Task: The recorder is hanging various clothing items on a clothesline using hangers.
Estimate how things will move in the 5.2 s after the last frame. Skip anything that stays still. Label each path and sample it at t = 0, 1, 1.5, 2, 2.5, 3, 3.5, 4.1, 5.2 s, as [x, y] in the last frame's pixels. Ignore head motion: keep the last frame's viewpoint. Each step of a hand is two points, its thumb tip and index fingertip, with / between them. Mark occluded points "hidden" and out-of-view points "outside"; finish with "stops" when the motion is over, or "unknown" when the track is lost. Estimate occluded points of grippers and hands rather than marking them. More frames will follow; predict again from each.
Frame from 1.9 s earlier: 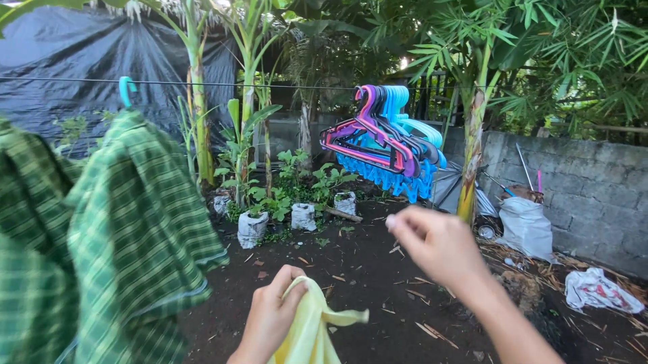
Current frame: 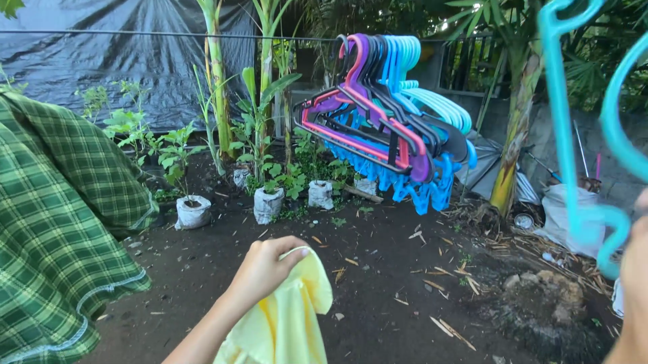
yellow collared blouse: [281, 318] outside outside [352, 363] outside [358, 338] outside [325, 349] [341, 353]
small turquoise hanger with bow: [587, 142] [331, 296] [387, 337] [389, 336] [400, 323] [383, 305] [394, 328] [339, 317] [309, 290]
left hand: [305, 252]/[305, 249] [350, 357]/[351, 339] [330, 266]/[326, 262] [308, 302]/[307, 281] [310, 314]/[309, 311] [335, 312]/[331, 278] [339, 314]/[333, 307] [291, 306]/[290, 298] [300, 290]/[300, 265]
right hand: [623, 250]/[622, 242] [422, 296]/[409, 302] [461, 330]/[456, 323] [460, 319]/[448, 305] [469, 318]/[462, 303] [436, 320]/[435, 311] outside/[413, 317] [446, 313]/[434, 308] [348, 299]/[344, 275]

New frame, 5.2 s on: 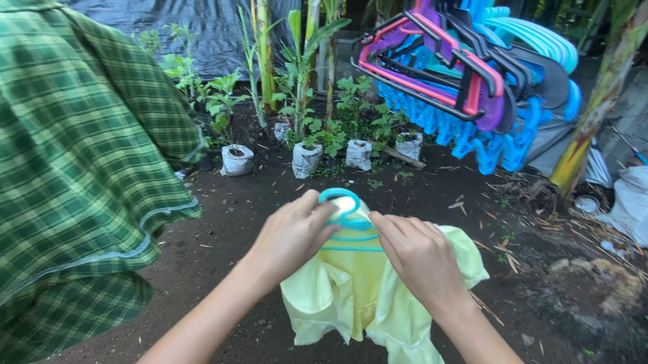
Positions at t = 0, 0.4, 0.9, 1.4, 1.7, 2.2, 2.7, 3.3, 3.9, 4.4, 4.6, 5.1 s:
yellow collared blouse: [375, 283] [320, 184] [253, 117] [252, 65] [250, 28] [250, 28] hidden hidden hidden hidden hidden hidden
small turquoise hanger with bow: [346, 224] [293, 100] [232, 10] outside outside hidden hidden hidden hidden hidden hidden hidden
left hand: [334, 228]/[333, 205] [264, 189]/[262, 177] [220, 191]/[216, 187] [263, 189]/[256, 182] [238, 228]/[231, 226] outside outside outside outside outside outside outside
right hand: [380, 237]/[377, 214] [328, 110]/[325, 98] [255, 26]/[255, 31] [248, 66]/[255, 12] [216, 143]/[214, 127] outside outside outside outside outside outside outside

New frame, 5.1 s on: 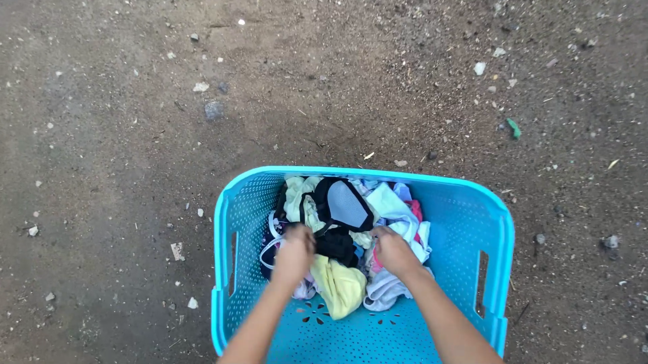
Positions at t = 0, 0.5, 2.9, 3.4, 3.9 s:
pale cream shirt: [301, 197] [332, 233] hidden hidden hidden
black and grey bra: [342, 207] [358, 215] [516, 209] stops
left hand: [309, 243]/[307, 236] [356, 271]/[354, 264] outside/[431, 341] unknown
right hand: [380, 242]/[373, 232] [363, 271]/[359, 239] unknown

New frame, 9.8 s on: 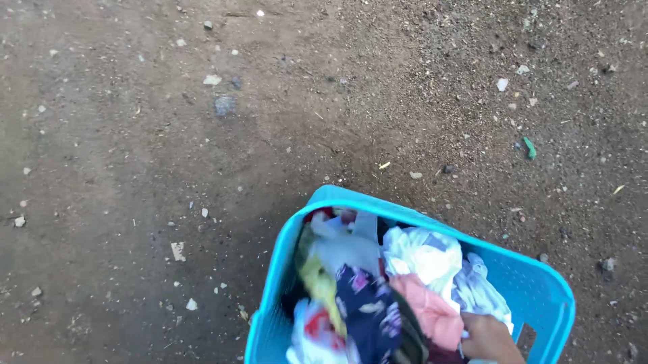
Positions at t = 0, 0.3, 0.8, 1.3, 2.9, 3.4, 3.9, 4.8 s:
pale cream shirt: hidden hidden hidden hidden [341, 270] hidden hidden [366, 325]
black and grey bra: hidden hidden hidden hidden [420, 332] [435, 334] [449, 331] outside
right hand: [462, 341]/[459, 325] [454, 338]/[455, 314] [365, 362]/[358, 311] [419, 353]/[423, 311] [450, 285]/[463, 264] [438, 335]/[454, 281] [445, 322]/[462, 287] [382, 357]/[377, 336]

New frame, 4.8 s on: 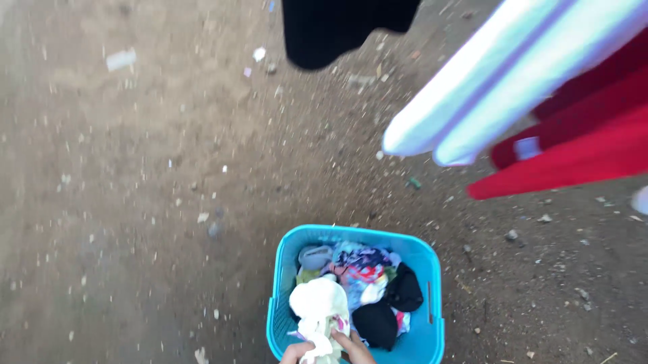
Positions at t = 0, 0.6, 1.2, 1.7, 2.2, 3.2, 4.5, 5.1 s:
pale cream shirt: [320, 315] [391, 337] outside hidden outside outside outside outside
left hand: [312, 357]/[309, 346] [338, 299]/[335, 294] outside unknown
right hand: [336, 330]/[336, 326] outside/[469, 352] outside unknown

